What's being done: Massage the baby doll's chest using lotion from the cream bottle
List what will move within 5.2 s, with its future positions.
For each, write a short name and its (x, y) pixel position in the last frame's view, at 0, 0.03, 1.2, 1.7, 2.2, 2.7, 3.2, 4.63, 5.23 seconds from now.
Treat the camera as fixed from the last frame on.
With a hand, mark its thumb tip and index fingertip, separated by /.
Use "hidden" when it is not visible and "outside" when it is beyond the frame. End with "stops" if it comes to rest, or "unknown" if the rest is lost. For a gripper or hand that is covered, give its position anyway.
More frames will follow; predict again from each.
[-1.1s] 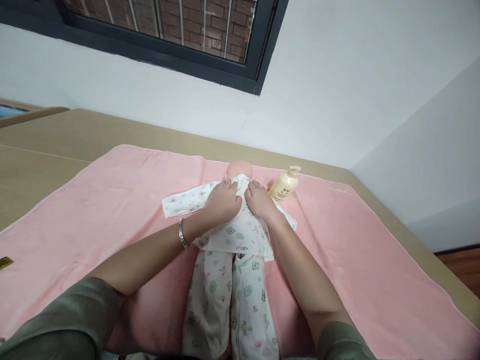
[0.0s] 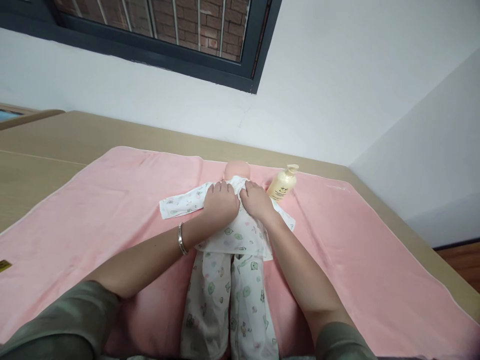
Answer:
left hand: (234, 195)/(230, 190) (233, 195)/(230, 190) (236, 194)/(231, 183) (231, 190)/(229, 191) (233, 190)/(227, 187) (221, 186)/(222, 185) (221, 184)/(222, 184) (263, 158)/(273, 166) (248, 159)/(265, 164)
right hand: (243, 188)/(243, 186) (243, 189)/(244, 186) (245, 188)/(243, 188) (239, 194)/(246, 184) (247, 188)/(248, 189) (236, 186)/(238, 174) (227, 195)/(228, 183) (290, 172)/(283, 167) (275, 160)/(276, 150)

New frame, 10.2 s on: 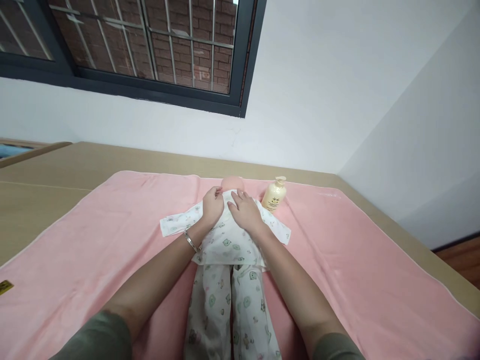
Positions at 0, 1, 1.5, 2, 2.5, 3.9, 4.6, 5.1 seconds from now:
left hand: (219, 193)/(223, 188) (222, 196)/(225, 194) (228, 198)/(224, 200) (229, 208)/(227, 199) unknown
right hand: (229, 202)/(230, 193) (231, 203)/(227, 195) (235, 201)/(237, 195) (241, 197)/(236, 196) (237, 201)/(234, 200) (236, 205)/(234, 206) (235, 201)/(239, 193) (235, 203)/(236, 204)

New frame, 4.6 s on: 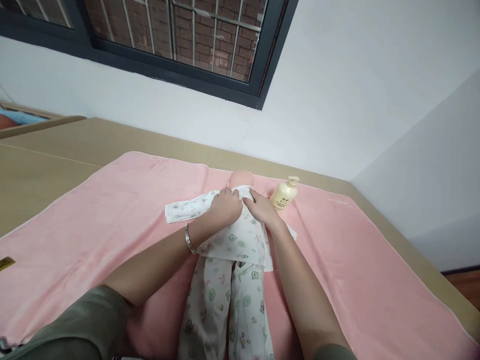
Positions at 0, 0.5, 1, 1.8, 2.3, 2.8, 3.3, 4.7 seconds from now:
right hand: (244, 196)/(248, 188) (244, 198)/(244, 199) (242, 199)/(244, 197) (243, 198)/(242, 195) (244, 197)/(246, 187) (243, 197)/(246, 188) (242, 203)/(245, 192) (244, 201)/(243, 192)

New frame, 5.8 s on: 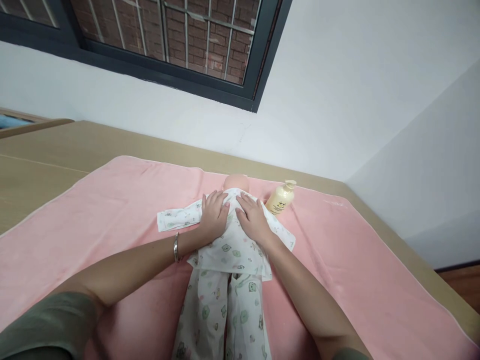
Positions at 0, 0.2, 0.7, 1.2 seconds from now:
left hand: (225, 202)/(230, 195) (226, 202)/(230, 197) (252, 184)/(252, 181) (275, 169)/(280, 175)
right hand: (239, 206)/(237, 194) (237, 206)/(234, 196) (283, 198)/(275, 184) (294, 190)/(292, 175)

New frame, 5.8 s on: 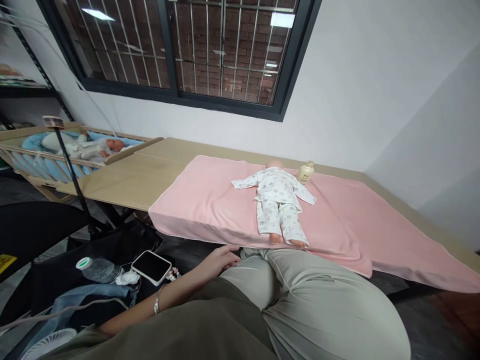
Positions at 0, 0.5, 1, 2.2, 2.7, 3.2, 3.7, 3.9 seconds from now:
left hand: (238, 254)/(240, 249) (232, 240)/(233, 241) (270, 192)/(273, 194) (293, 150)/(307, 150) (303, 153)/(316, 156) (301, 160)/(303, 159) (271, 173)/(273, 171) (269, 172)/(271, 171)

